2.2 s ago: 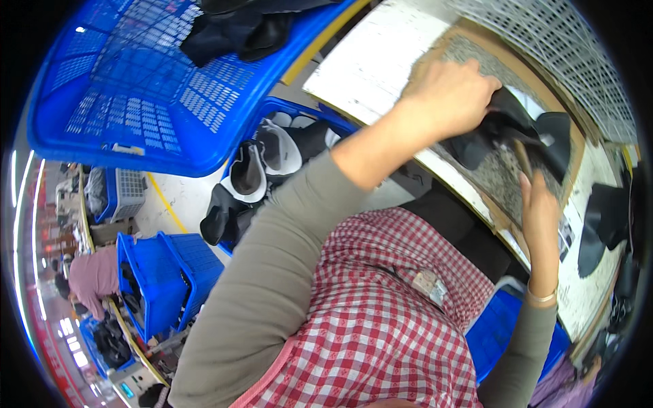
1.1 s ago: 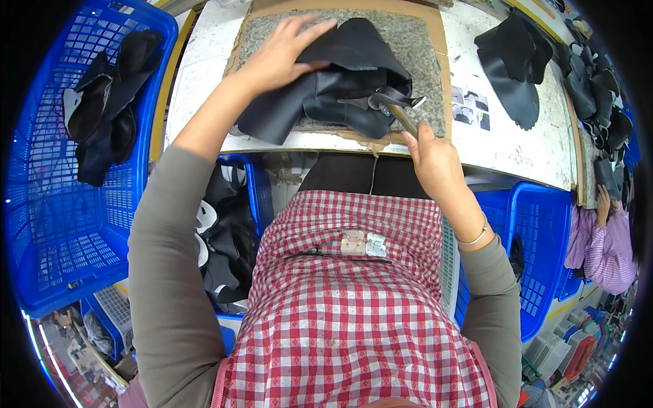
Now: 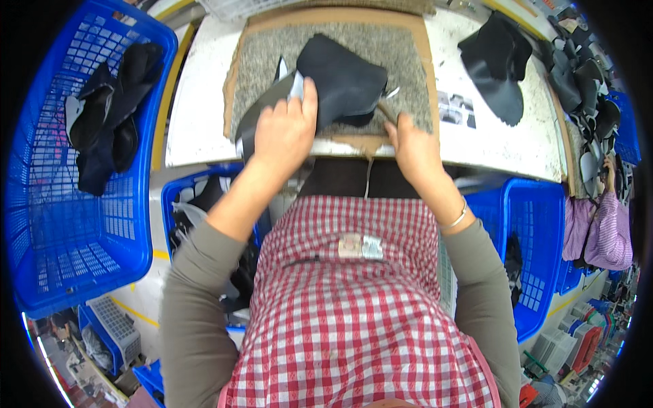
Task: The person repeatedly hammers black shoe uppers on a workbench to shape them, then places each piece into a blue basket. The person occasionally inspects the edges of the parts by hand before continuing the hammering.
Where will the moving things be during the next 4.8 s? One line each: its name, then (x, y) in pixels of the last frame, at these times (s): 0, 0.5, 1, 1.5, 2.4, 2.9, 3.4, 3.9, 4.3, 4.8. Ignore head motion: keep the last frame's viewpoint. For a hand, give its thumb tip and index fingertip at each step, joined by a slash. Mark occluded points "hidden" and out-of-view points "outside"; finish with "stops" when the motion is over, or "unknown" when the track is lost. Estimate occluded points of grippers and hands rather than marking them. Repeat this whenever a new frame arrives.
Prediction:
claw hammer with wooden handle: (387, 110) (384, 91) (371, 102) (348, 147) (384, 145) (392, 122) (366, 71) (344, 75) (363, 85) (403, 75)
black shoe upper: (332, 84) (323, 83) (305, 75) (202, 256) hidden hidden hidden hidden hidden hidden
black shoe upper: (130, 87) (130, 87) hidden hidden (98, 154) (344, 70) (333, 63) (336, 61) (326, 47) (291, 94)
left hand: (303, 113)/(306, 80) (310, 97)/(305, 76) (298, 118)/(290, 87) (214, 275)/(202, 262) (70, 156)/(69, 156) (295, 73)/(340, 71) (316, 47)/(324, 38) (326, 32)/(325, 26) (305, 85)/(276, 63) (366, 4)/outside
right hand: (387, 124)/(402, 125) (394, 114)/(410, 109) (379, 124)/(388, 122) (359, 169)/(372, 172) (386, 169)/(395, 169) (397, 146)/(411, 143) (371, 97)/(389, 95) (351, 91)/(373, 89) (370, 102)/(385, 102) (412, 115)/(426, 112)

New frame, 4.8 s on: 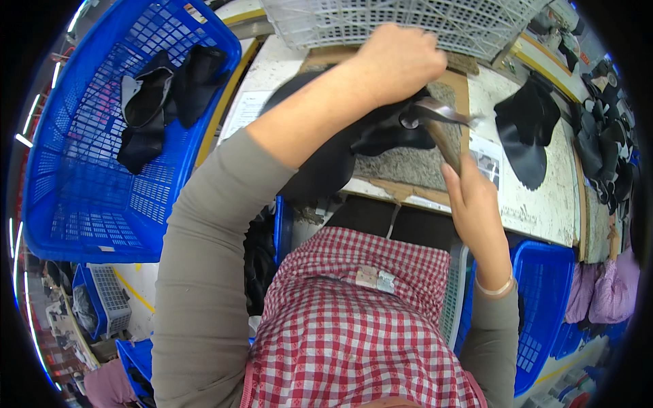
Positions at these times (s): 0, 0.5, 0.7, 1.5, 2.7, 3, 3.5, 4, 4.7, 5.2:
claw hammer with wooden handle: (440, 135) (419, 176) (421, 160) (452, 147) (405, 187) (394, 202) (433, 180) (441, 181) (417, 219) (452, 158)
black shoe upper: (342, 133) (377, 141) (394, 119) (382, 131) (231, 238) (228, 226) (219, 221) (219, 221) hidden hidden
black shoe upper: (198, 84) (198, 84) (198, 84) (198, 84) (198, 84) (198, 84) (198, 84) (211, 86) (374, 93) (399, 127)
left hand: (419, 65)/(422, 58) (358, 132)/(369, 100) (399, 111)/(421, 96) (376, 142)/(375, 106) (211, 261)/(214, 235) (249, 244)/(226, 228) (192, 102)/(181, 96) (198, 68)/(185, 73) (352, 97)/(367, 63) (384, 146)/(363, 116)
right hand: (442, 172)/(454, 170) (421, 193)/(433, 187) (423, 183)/(435, 181) (439, 174)/(451, 181) (406, 209)/(416, 211) (393, 226)/(408, 227) (430, 200)/(438, 212) (437, 198)/(445, 208) (419, 241)/(431, 244) (447, 182)/(459, 189)

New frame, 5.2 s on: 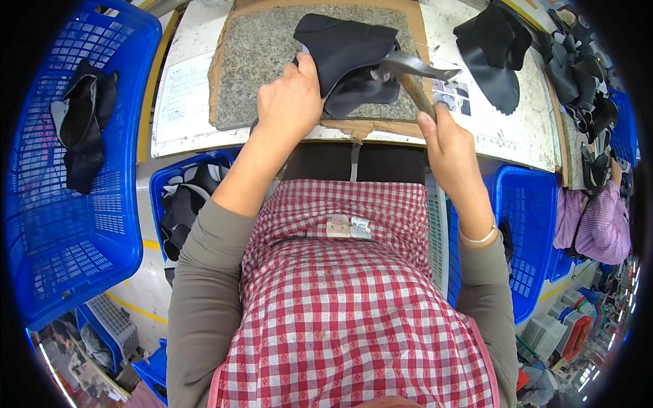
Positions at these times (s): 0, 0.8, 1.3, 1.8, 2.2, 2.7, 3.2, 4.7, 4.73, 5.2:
claw hammer with wooden handle: (412, 86) (395, 77) (397, 63) (407, 83) (379, 67) (382, 77) (381, 139) (411, 117) (413, 118) (377, 105)
black shoe upper: (344, 61) (351, 62) (327, 58) (394, 49) (379, 59) (365, 58) (262, 109) (176, 215) stops
black shoe upper: (84, 166) (84, 166) (84, 166) (84, 166) (84, 166) (84, 166) hidden (84, 164) (84, 162) (95, 117)
left hand: (329, 84)/(299, 57) (326, 83)/(306, 57) (335, 6)/outside (370, 43)/(383, 23) (348, 32)/(370, 19) (304, 49)/(336, 21) (205, 171)/(195, 141) (89, 177)/(80, 183) (90, 176)/(83, 180) (105, 121)/(99, 112)
right hand: (411, 114)/(425, 120) (402, 100)/(418, 106) (406, 103)/(425, 109) (414, 107)/(426, 113) (388, 83)/(409, 86) (396, 97)/(413, 94) (386, 157)/(399, 163) (409, 145)/(420, 158) (413, 144)/(423, 157) (374, 135)/(384, 144)

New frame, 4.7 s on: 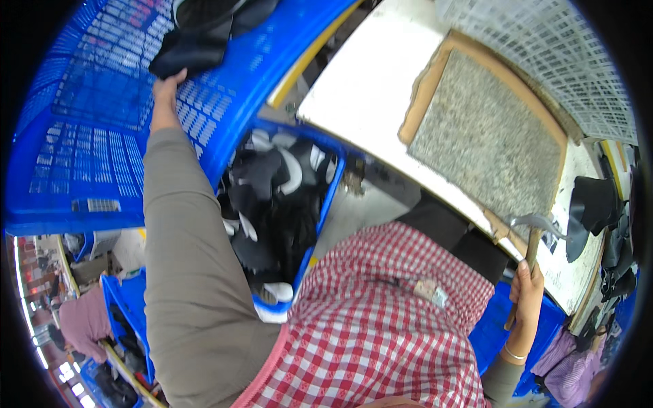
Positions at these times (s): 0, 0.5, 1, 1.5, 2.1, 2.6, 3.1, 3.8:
claw hammer with wooden handle: (534, 240) (527, 221) (501, 206) (518, 207) (507, 182) (515, 176) (511, 187) (531, 216)
black shoe upper: (191, 51) (329, 20) (511, 164) (505, 163) (503, 151) (500, 151) (505, 150) (490, 147)
left hand: (186, 71)/(172, 69) (341, 39)/(353, 25) (456, 202)/(480, 208) (483, 130)/(519, 131) (481, 122)/(506, 118) (486, 125)/(513, 121) (468, 146)/(461, 115) (500, 156)/(532, 142)
right hand: (525, 258)/(522, 268) (514, 241)/(512, 249) (496, 230)/(501, 233) (512, 235)/(519, 237) (507, 202)/(516, 205) (516, 192)/(524, 197) (506, 206)/(512, 213) (529, 235)/(529, 243)

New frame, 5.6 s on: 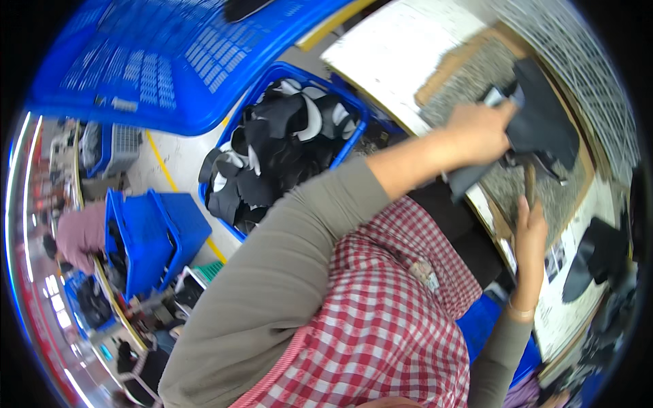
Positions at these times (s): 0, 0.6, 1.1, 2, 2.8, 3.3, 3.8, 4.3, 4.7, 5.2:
claw hammer with wooden handle: (531, 180) (487, 246) (505, 240) (539, 236) (514, 249) (525, 230) (520, 206) (534, 202) (522, 204) (526, 265)
black shoe upper: (533, 122) (303, 140) (325, 118) hidden hidden hidden hidden hidden hidden hidden
black shoe upper: (248, 8) (248, 8) (248, 8) (480, 15) (514, 112) (556, 201) (549, 186) (535, 186) (544, 184) (585, 165)
left hand: (502, 139)/(503, 109) (304, 162)/(297, 152) (327, 151)/(317, 135) (411, 3)/outside (481, 144)/(520, 121) (507, 148)/(547, 162) (513, 119)/(539, 123) (529, 143)/(531, 131) (506, 134)/(526, 121) (571, 77)/(576, 64)
right hand: (522, 195)/(528, 196) (476, 272)/(485, 282) (497, 257)/(494, 269) (519, 247)/(516, 258) (495, 260)/(494, 271) (510, 250)/(516, 254) (512, 228)/(521, 235) (519, 216)/(528, 224) (516, 223)/(522, 232) (519, 292)/(515, 283)

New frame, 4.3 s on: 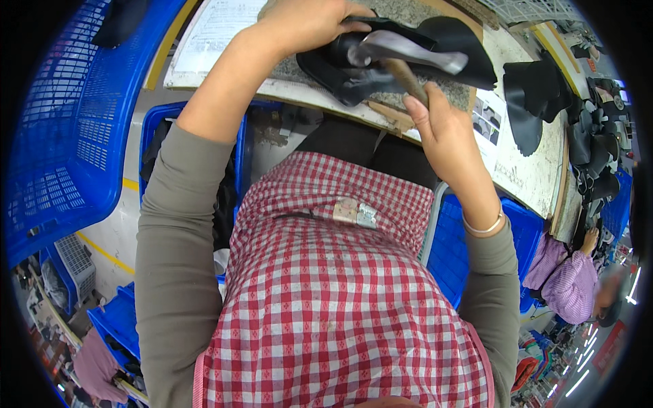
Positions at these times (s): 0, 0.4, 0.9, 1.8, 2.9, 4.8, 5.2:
claw hammer with wooden handle: (403, 74) (402, 87) (430, 133) (418, 99) (398, 84) (418, 95) (419, 83)
black shoe upper: (383, 56) (395, 50) outside (391, 28) (356, 34) hidden hidden
black shoe upper: (120, 20) (120, 20) (120, 20) (120, 20) hidden hidden outside
left hand: (361, 28)/(363, 19) (338, 37)/(351, 14) outside (396, 25)/(442, 24) (340, 64)/(335, 20) unknown
right hand: (393, 96)/(414, 98) (405, 107)/(421, 112) (438, 164)/(437, 160) (421, 123)/(435, 129) (404, 109)/(411, 116) (419, 118)/(438, 109) (419, 103)/(436, 103)

